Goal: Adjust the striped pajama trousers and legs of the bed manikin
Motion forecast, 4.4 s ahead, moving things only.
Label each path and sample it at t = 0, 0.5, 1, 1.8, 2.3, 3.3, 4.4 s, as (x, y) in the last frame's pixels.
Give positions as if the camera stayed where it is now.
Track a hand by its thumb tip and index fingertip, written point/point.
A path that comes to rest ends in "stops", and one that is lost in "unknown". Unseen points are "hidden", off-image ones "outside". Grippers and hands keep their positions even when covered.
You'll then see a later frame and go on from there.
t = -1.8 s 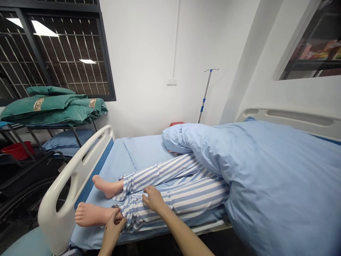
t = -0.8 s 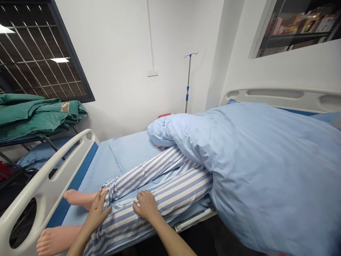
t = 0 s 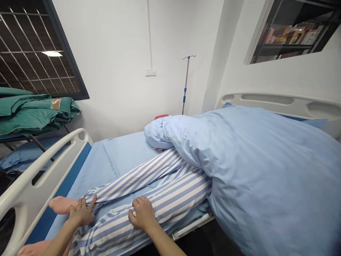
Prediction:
blue and white striped pajama trousers: (155, 196) (154, 196) (155, 196) (153, 189) (139, 191) (148, 194) (154, 187)
left hand: (91, 215)/(94, 196) (101, 226)/(107, 217) (99, 239)/(98, 224) (102, 186)/(104, 189) unknown
right hand: (132, 211)/(134, 207) (132, 211)/(134, 208) (132, 210)/(134, 208) (135, 212)/(135, 208) (90, 188)/(94, 191) (112, 173)/(114, 179) (136, 157)/(139, 163)

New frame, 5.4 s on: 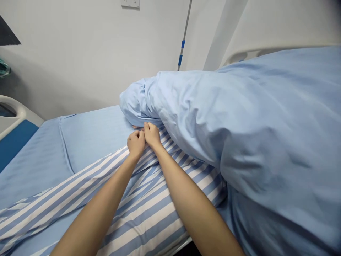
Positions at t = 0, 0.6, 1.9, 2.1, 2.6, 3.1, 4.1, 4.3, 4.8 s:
blue and white striped pajama trousers: (139, 191) (127, 201) (108, 206) (111, 203) (119, 198) (125, 196) (124, 208) (118, 212) (100, 220)
right hand: (145, 122)/(143, 130) (142, 125)/(142, 135) (57, 165)/(58, 178) (67, 162)/(69, 175) (100, 144)/(101, 155) (123, 135)/(126, 145) (136, 130)/(137, 138) (134, 133)/(136, 139) (133, 147)/(135, 145)

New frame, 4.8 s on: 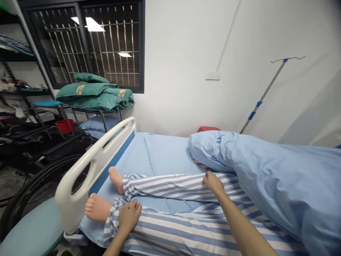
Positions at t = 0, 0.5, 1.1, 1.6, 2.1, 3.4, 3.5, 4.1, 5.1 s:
blue and white striped pajama trousers: (184, 210) (174, 204) (174, 196) (183, 197) (192, 202) (200, 205) (200, 204) (189, 208) (188, 219)
left hand: (137, 204)/(137, 209) (141, 173)/(141, 179) (149, 166)/(151, 172) (164, 165)/(165, 172) (178, 166)/(177, 172) (203, 173)/(203, 179) (203, 173)/(202, 180) (138, 196)/(134, 207) (137, 197)/(137, 205)
right hand: (207, 176)/(207, 175) (154, 170)/(157, 177) (152, 166)/(154, 173) (169, 165)/(170, 172) (184, 165)/(185, 172) (218, 169)/(215, 174) (216, 169)/(213, 175) (211, 171)/(210, 174) (139, 200)/(138, 212)

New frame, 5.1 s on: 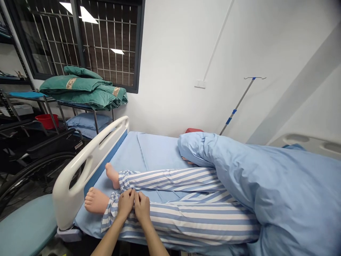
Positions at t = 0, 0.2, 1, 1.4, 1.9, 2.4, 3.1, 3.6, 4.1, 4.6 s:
left hand: (134, 189)/(134, 197) (139, 184)/(139, 195) (143, 194)/(143, 199) (145, 193)/(145, 200) (151, 191)/(152, 197) (154, 192)/(154, 198) (160, 185)/(160, 194) (162, 193)/(163, 199) (163, 192)/(164, 200) (169, 192)/(168, 200)
right hand: (137, 192)/(136, 202) (142, 188)/(141, 198) (150, 187)/(151, 198) (152, 192)/(149, 201) (156, 189)/(153, 197) (162, 187)/(160, 197) (166, 190)/(163, 199) (168, 189)/(166, 198) (173, 189)/(170, 197) (176, 192)/(171, 199)

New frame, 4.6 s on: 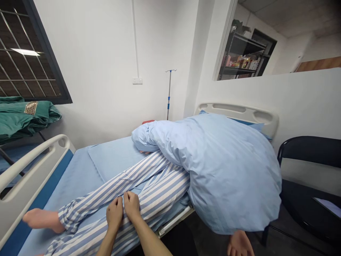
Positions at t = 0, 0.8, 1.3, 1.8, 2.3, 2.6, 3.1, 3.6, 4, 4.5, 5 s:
blue and white striped pajama trousers: (133, 199) (137, 193) (137, 189) (140, 187) (138, 190) (138, 190) (141, 187) (133, 196) (136, 200) stops
left hand: (121, 197)/(123, 205) (126, 194)/(128, 201) (132, 193)/(130, 202) (140, 183)/(141, 191) (143, 187)/(144, 193) (145, 187)/(146, 194) (152, 175)/(154, 182) (153, 181)/(156, 186) (153, 183)/(157, 188) (102, 214)/(104, 221) (78, 228)/(80, 231)
right hand: (127, 192)/(124, 202) (128, 190)/(126, 198) (138, 185)/(138, 194) (144, 180)/(145, 190) (145, 177)/(146, 186) (149, 180)/(149, 188) (156, 174)/(156, 183) (158, 168)/(160, 176) (163, 172)/(164, 177) stops

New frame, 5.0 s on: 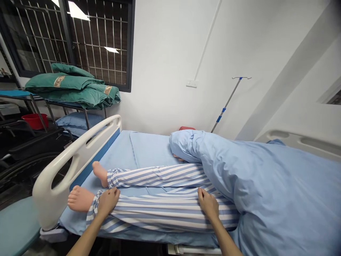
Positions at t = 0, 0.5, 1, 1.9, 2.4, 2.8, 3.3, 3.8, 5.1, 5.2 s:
left hand: (118, 191)/(117, 194) (117, 191)/(117, 193) (115, 185)/(116, 190) (122, 188)/(122, 193) (124, 187)/(124, 193) (132, 180)/(132, 188) (131, 186)/(132, 193) (134, 186)/(134, 193) (139, 189)/(141, 192) (139, 190)/(141, 191)
right hand: (200, 190)/(200, 196) (136, 191)/(134, 199) (118, 187)/(113, 196) (124, 185)/(121, 195) (127, 185)/(123, 194) (136, 180)/(129, 190) (136, 181)/(131, 193) (137, 184)/(132, 193) (143, 176)/(140, 188) (144, 178)/(141, 189)

